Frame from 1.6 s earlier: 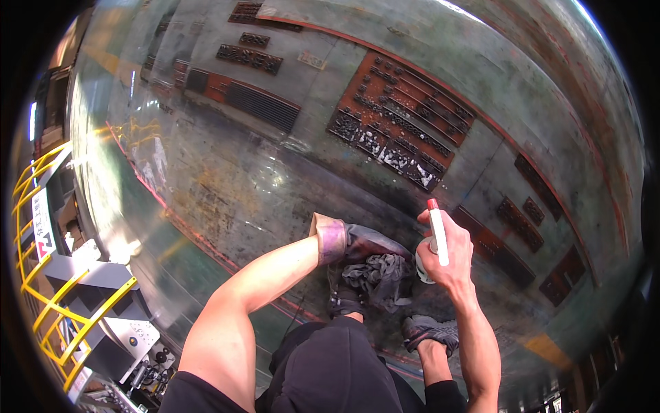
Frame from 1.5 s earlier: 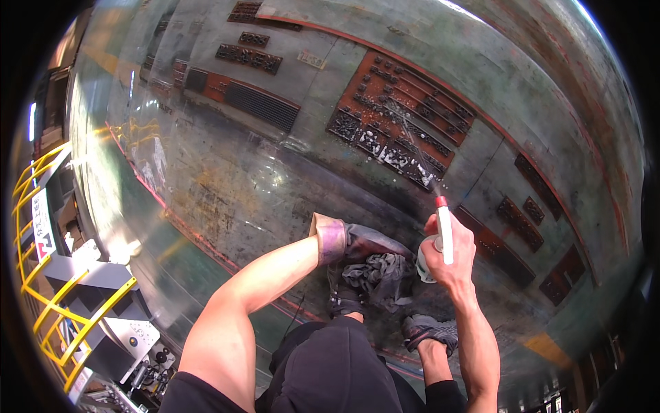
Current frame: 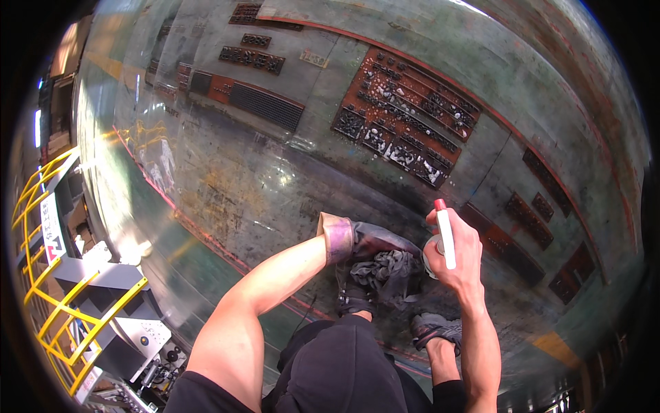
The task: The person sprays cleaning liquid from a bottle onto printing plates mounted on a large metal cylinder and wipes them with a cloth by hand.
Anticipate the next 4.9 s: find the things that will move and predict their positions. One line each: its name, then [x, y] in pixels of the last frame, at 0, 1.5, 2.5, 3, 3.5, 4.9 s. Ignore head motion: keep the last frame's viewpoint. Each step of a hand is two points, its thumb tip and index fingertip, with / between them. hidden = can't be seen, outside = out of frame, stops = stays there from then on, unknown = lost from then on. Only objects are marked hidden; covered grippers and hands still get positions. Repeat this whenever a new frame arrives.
white spray bottle with red trigger: [438, 249] [451, 242] [504, 189] stops
dark gray cloth: [388, 276] [394, 277] [418, 218] [385, 107] [385, 107] [418, 150]
left hand: [392, 254]/[414, 253] [396, 254]/[416, 254] [415, 192]/[430, 199] [374, 130]/[379, 97] [377, 125]/[381, 102] [402, 171]/[413, 154]
right hand: [435, 244]/[435, 220] [449, 243]/[448, 212] [552, 233]/[555, 188] [494, 287]/[496, 282] [467, 342]/[467, 330] [465, 340]/[468, 328]

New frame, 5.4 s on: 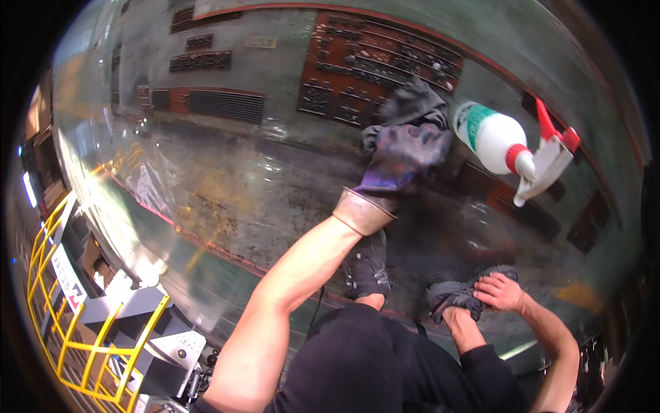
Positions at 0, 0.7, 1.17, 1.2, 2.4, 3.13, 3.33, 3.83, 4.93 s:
dark gray cloth: [412, 116] [431, 130] [410, 54] [414, 54] [272, 58] [363, 30] [375, 8] [451, 69] [393, 29]
left hand: [433, 155]/[440, 138] [448, 171]/[466, 156] [401, 27]/outside [403, 22]/outside [269, 58]/[274, 43] [371, 31]/[369, 15] [389, 7]/outside [441, 72]/[454, 54] [413, 52]/[405, 16]
right hand: [485, 310]/[476, 296] [484, 308]/[476, 292] [483, 308]/[474, 292] [484, 308]/[475, 292] [483, 306]/[473, 289] [482, 307]/[472, 290] [483, 308]/[474, 292] [479, 307]/[471, 291] [492, 312]/[501, 285]

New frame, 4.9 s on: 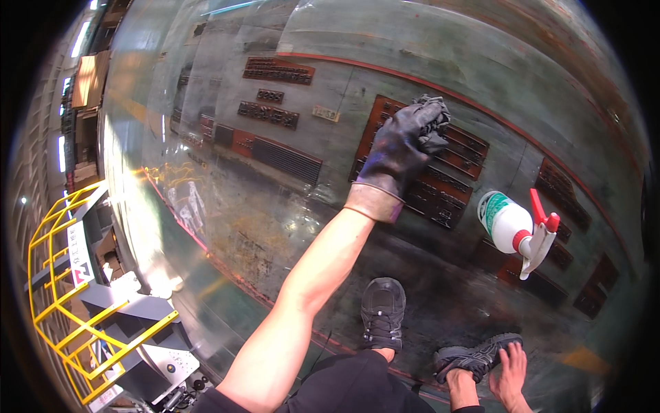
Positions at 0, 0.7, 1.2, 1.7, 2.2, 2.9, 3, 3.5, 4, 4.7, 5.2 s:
dark gray cloth: [429, 120] [429, 121] [424, 122] [426, 119] [428, 115] [428, 139] [430, 141] [427, 140] [429, 141] stops
right hand: [494, 376]/[505, 351] [489, 350]/[516, 320] [481, 355]/[503, 321] [495, 358]/[513, 335] [431, 344]/[465, 301] [413, 354]/[447, 306] [415, 354]/[448, 308] [416, 350]/[460, 304] [421, 353]/[461, 301] [420, 353]/[457, 310] [422, 354]/[447, 315]

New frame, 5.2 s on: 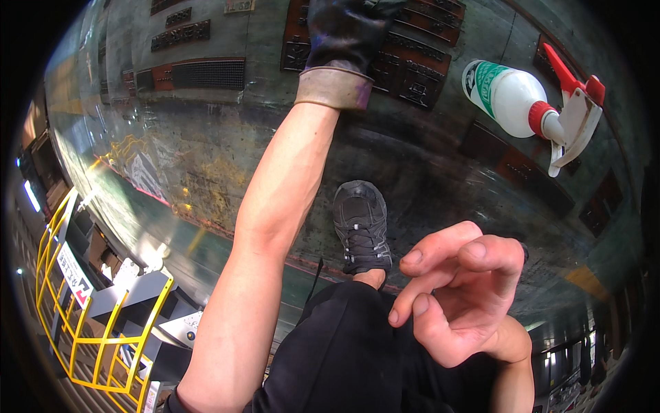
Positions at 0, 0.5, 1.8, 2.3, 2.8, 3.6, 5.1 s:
dark gray cloth: [386, 6] [386, 6] [388, 3] [388, 4] [387, 5] hidden outside
left hand: outside outside outside outside outside outside [408, 6]/outside
right hand: [416, 298]/[452, 244] [413, 295]/[468, 234] [415, 298]/[457, 236] [412, 298]/[449, 244] [411, 295]/[437, 238] [406, 296]/[449, 227] [502, 252]/[503, 253]

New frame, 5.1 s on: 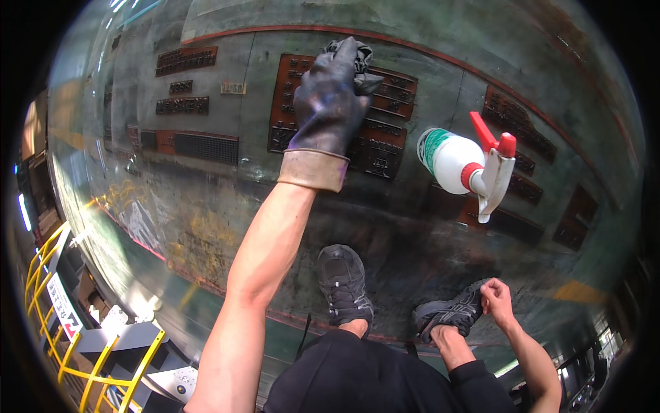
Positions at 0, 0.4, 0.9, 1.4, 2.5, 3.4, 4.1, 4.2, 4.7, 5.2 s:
dark gray cloth: [356, 62] [379, 87] [368, 89] [391, 92] [329, 74] [255, 158] [204, 147] [202, 144] [189, 134] [229, 164]
left hand: [370, 85]/[355, 45] [399, 114]/[402, 89] [383, 116]/[387, 108] [397, 107]/[402, 97] [341, 106]/[339, 70] [235, 150]/[219, 132] [213, 152]/[206, 133] [214, 154]/[204, 131] [198, 127]/[186, 118] [220, 161]/[208, 142]
right hand: [480, 289]/[481, 291] [484, 282]/[482, 283] [481, 284]/[480, 284] [479, 284]/[477, 282] [480, 279]/[477, 278] [486, 276]/[482, 277] [489, 277]/[484, 279] [489, 276]/[484, 279] [491, 276]/[486, 278] [491, 269]/[485, 273]

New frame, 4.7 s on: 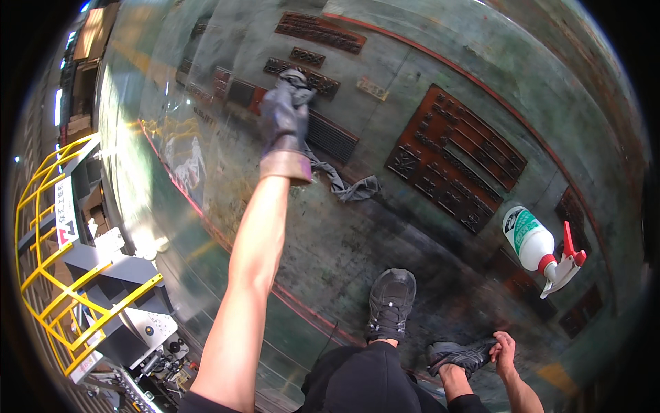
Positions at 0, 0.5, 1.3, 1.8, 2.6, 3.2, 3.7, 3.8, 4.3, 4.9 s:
dark gray cloth: [297, 103] [352, 160] [328, 129] [310, 118] [351, 151] [317, 150] [305, 128] [302, 128] [335, 149] [443, 240]
left hand: [309, 101]/[300, 86] [343, 152]/[339, 129] [339, 124]/[325, 95] [324, 104]/[307, 91] [346, 149]/[358, 128] [321, 157]/[324, 135] [311, 122]/[312, 107] [300, 114]/[301, 101] [338, 158]/[341, 146] [416, 231]/[446, 192]

